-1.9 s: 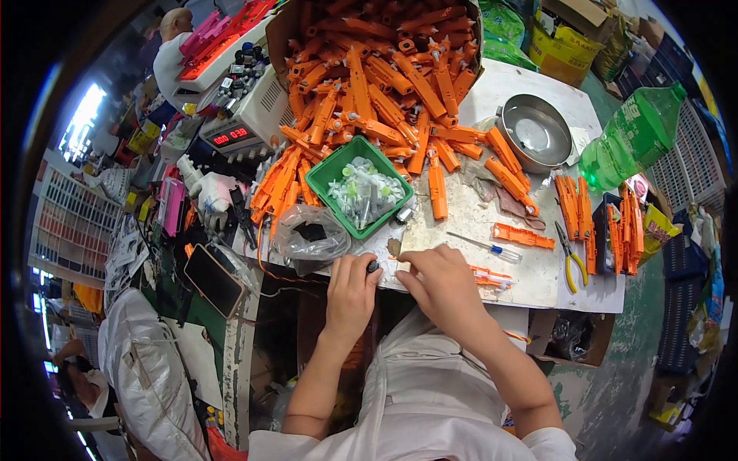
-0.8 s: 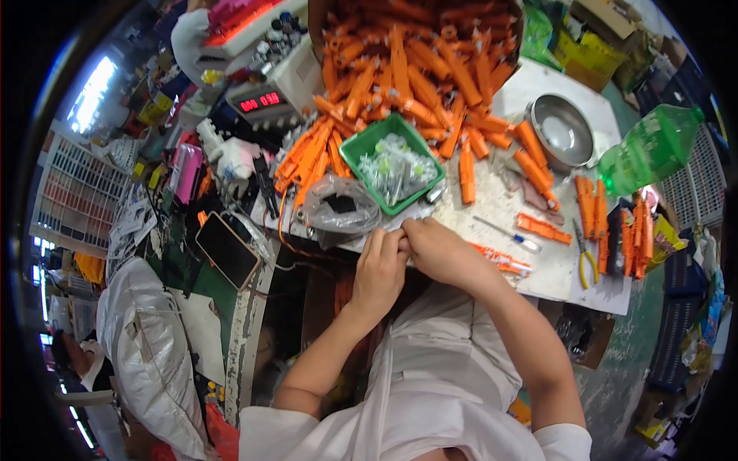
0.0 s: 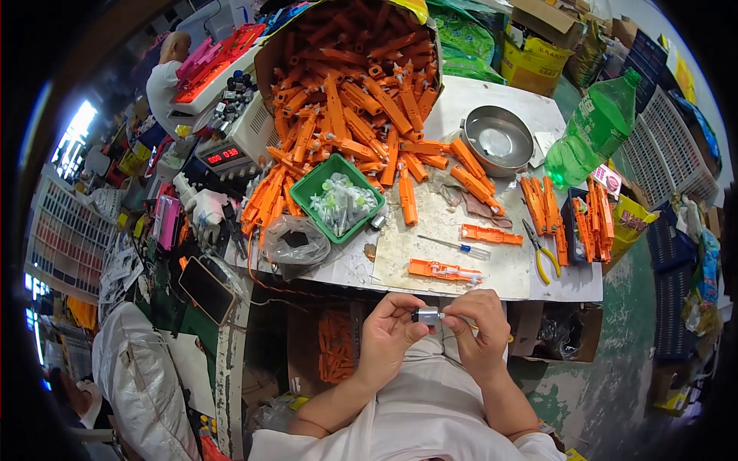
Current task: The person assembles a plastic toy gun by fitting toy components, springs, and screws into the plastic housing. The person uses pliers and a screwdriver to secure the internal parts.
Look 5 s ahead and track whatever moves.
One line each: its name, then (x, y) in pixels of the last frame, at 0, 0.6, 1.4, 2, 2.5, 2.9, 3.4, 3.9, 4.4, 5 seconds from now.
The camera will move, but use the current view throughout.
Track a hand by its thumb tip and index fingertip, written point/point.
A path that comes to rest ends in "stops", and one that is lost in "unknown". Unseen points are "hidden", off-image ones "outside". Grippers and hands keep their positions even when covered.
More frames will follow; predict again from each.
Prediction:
small silver motor: (428, 315) (435, 320) (418, 270) (421, 274) (420, 273) (420, 273) (420, 274) hidden hidden hidden
orange housing cover: (491, 235) (491, 235) (491, 235) (491, 235) (491, 235) (484, 235) (516, 228) (443, 271) (442, 274) (447, 277)
left hand: (421, 328)/(417, 301) (420, 328)/(424, 299) (412, 281)/(415, 262) (413, 285)/(416, 265) (414, 284)/(415, 267) (412, 284)/(412, 266) (411, 284)/(411, 265) (414, 291)/(410, 255) (416, 287)/(418, 267) (416, 286)/(418, 269)
right hand: (438, 321)/(447, 311) (441, 315)/(449, 308) (468, 298)/(475, 282) (458, 295)/(462, 282) (458, 289)/(461, 277) (490, 248)/(490, 236) (523, 234)/(515, 223) (453, 290)/(456, 267) (449, 292)/(450, 270) (472, 286)/(485, 278)

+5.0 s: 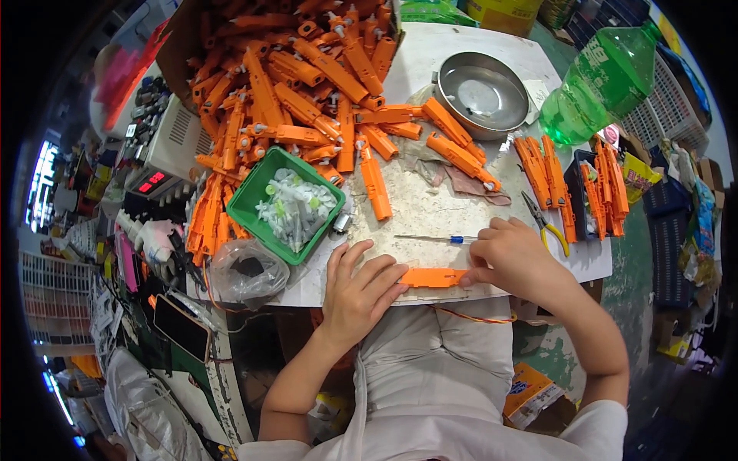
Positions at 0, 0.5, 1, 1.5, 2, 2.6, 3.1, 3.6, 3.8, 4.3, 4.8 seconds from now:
orange plastic toy housing: (436, 279) (434, 277) (441, 271) (437, 271) (452, 278) (474, 335) (444, 295) (438, 292) (441, 283) (437, 266) (503, 149)
orange housing cover: (436, 277) (433, 276) (441, 273) (436, 272) (453, 279) (479, 340) (447, 298) (442, 295) (445, 286) (441, 269) (506, 149)
twisted power lead with yellow plug: (475, 318) (475, 318) (475, 318) (475, 318) (475, 318) (475, 318) (481, 309) (492, 330) (474, 339) (458, 307) (500, 289)
left hand: (400, 289)/(400, 270) (399, 287)/(400, 267) (402, 279)/(401, 260) (400, 278)/(399, 259) (424, 291)/(421, 271) (461, 361)/(467, 345) (425, 314)/(457, 311) (438, 320)/(456, 305) (451, 310)/(457, 282) (454, 292)/(446, 266) (429, 263)/(418, 236)
right hand: (466, 279)/(481, 267) (468, 277)/(487, 268) (437, 270)/(460, 244) (462, 282)/(485, 258) (472, 297)/(478, 272) (510, 306)/(484, 303) (519, 292)/(512, 291) (544, 295)/(541, 290) (481, 325)/(495, 315) (435, 309)/(457, 299) (493, 187)/(505, 194)

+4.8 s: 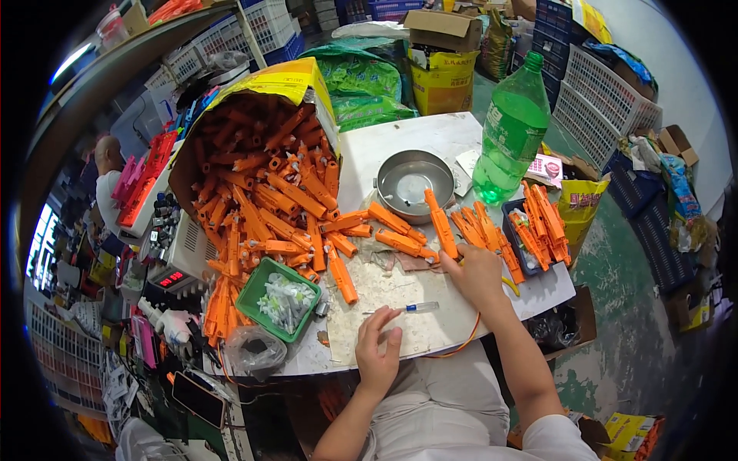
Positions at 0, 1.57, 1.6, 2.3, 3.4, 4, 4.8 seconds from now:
twisted power lead with yellow plug: (468, 340) (466, 339) (466, 337) (464, 337) (432, 390) (433, 356) (432, 351)
orange plastic toy housing: (340, 274) (340, 274) (340, 274) (340, 274) (350, 279) (398, 316) (402, 312)
left hand: (395, 330)/(384, 311) (396, 327)/(398, 322) (396, 327)/(398, 321) (407, 318)/(406, 310) (350, 286)/(332, 268) (409, 328)/(401, 304) (414, 323)/(402, 302)
right hand: (439, 259)/(453, 262) (433, 261)/(452, 265) (433, 261)/(452, 264) (441, 263)/(444, 274) (427, 364)/(434, 364) (409, 350)/(426, 345) (410, 348)/(426, 343)

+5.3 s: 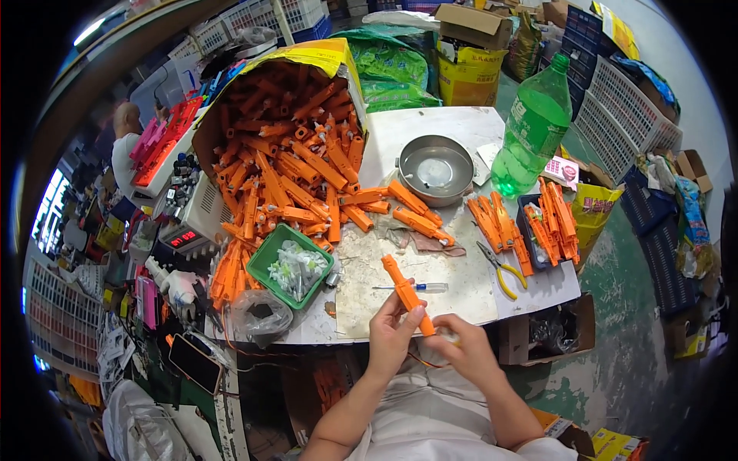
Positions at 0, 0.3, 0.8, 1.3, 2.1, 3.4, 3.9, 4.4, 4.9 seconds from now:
twisted power lead with yellow plug: (434, 363) (417, 352) stops
orange plastic toy housing: (408, 296) (396, 315) (379, 334) (388, 348) (391, 336) (399, 329) (396, 327) (378, 322) (383, 322)
screwdriver with clear and blue handle: (416, 287) (416, 287) (415, 302) (427, 321) (431, 336) (435, 351) (425, 335) (414, 317) (422, 315)
left hand: (416, 307)/(406, 284) (398, 326)/(395, 300) (387, 344)/(386, 319) (391, 359)/(397, 331) (397, 348)/(396, 318) (401, 337)/(406, 313) (404, 341)/(394, 303) (384, 333)/(382, 305) (384, 336)/(384, 305)
right hand: (431, 338)/(437, 330) (490, 333)/(496, 320) (433, 307)/(430, 303) (445, 324)/(438, 322) (447, 341)/(438, 334) (464, 360)/(449, 348) (433, 300)/(428, 303) (437, 332)/(428, 314) (454, 332)/(437, 316)

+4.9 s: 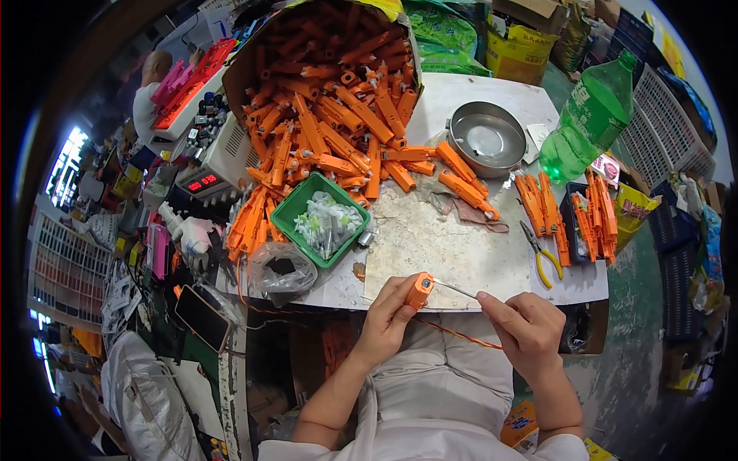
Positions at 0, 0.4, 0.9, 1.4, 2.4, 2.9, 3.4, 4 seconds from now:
orange plastic toy housing: (419, 294) (419, 296) (422, 306) (421, 304) (425, 309) (432, 319) (422, 305) (429, 313)
screwdriver with clear and blue handle: (465, 293) (467, 299) (470, 310) (465, 316) (462, 323) (468, 329) (460, 338) (466, 341)
left hand: (416, 309)/(418, 275) (415, 309)/(417, 277) (401, 320)/(420, 289) (410, 316)/(419, 288) (430, 324)/(429, 288) (437, 333)/(437, 295) (429, 313)/(424, 281) (435, 323)/(428, 285)
right hand: (490, 315)/(479, 296) (490, 318)/(479, 300) (482, 328)/(481, 312) (480, 334)/(476, 319) (477, 340)/(470, 322) (485, 346)/(475, 328) (475, 355)/(468, 336) (477, 358)/(468, 350)

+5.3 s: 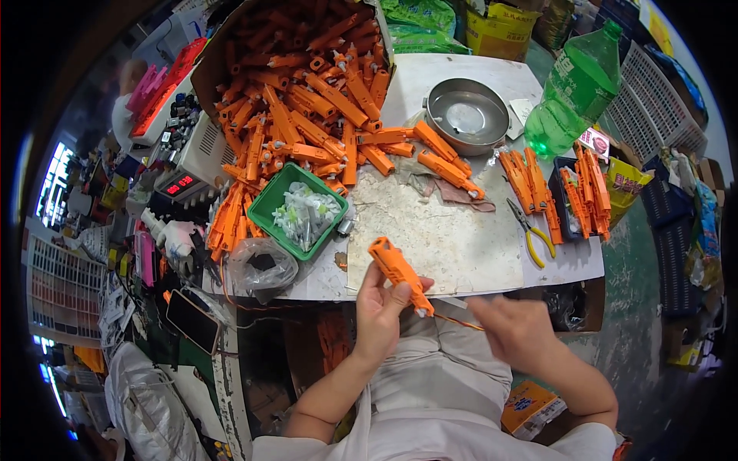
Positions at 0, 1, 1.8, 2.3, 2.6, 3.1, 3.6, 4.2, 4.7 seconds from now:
orange plastic toy housing: (400, 275) (431, 268) (423, 274) (420, 274) (421, 271) (433, 277) (436, 267) stops
orange housing cover: (401, 272) (440, 225) (448, 236) stops
screwdriver with clear and blue handle: (461, 303) (524, 227) stops
small white plastic gear: hidden hidden hidden hidden hidden hidden (426, 274) (446, 293) (467, 269)
left hand: (410, 284)/(401, 253) (398, 277)/(395, 256) (416, 298)/(418, 282) (418, 302)/(417, 284) (417, 285)/(418, 269) (417, 281)/(418, 270) (416, 279)/(412, 269) (436, 295)/(431, 293) (417, 282)/(410, 277)
right hand: (487, 322)/(474, 299) (457, 244)/(458, 224) (430, 294)/(434, 266) (431, 289)/(430, 267) (430, 286)/(430, 265) (429, 285)/(432, 264) (431, 286)/(436, 257) (439, 299)/(441, 284) (450, 299)/(454, 284)

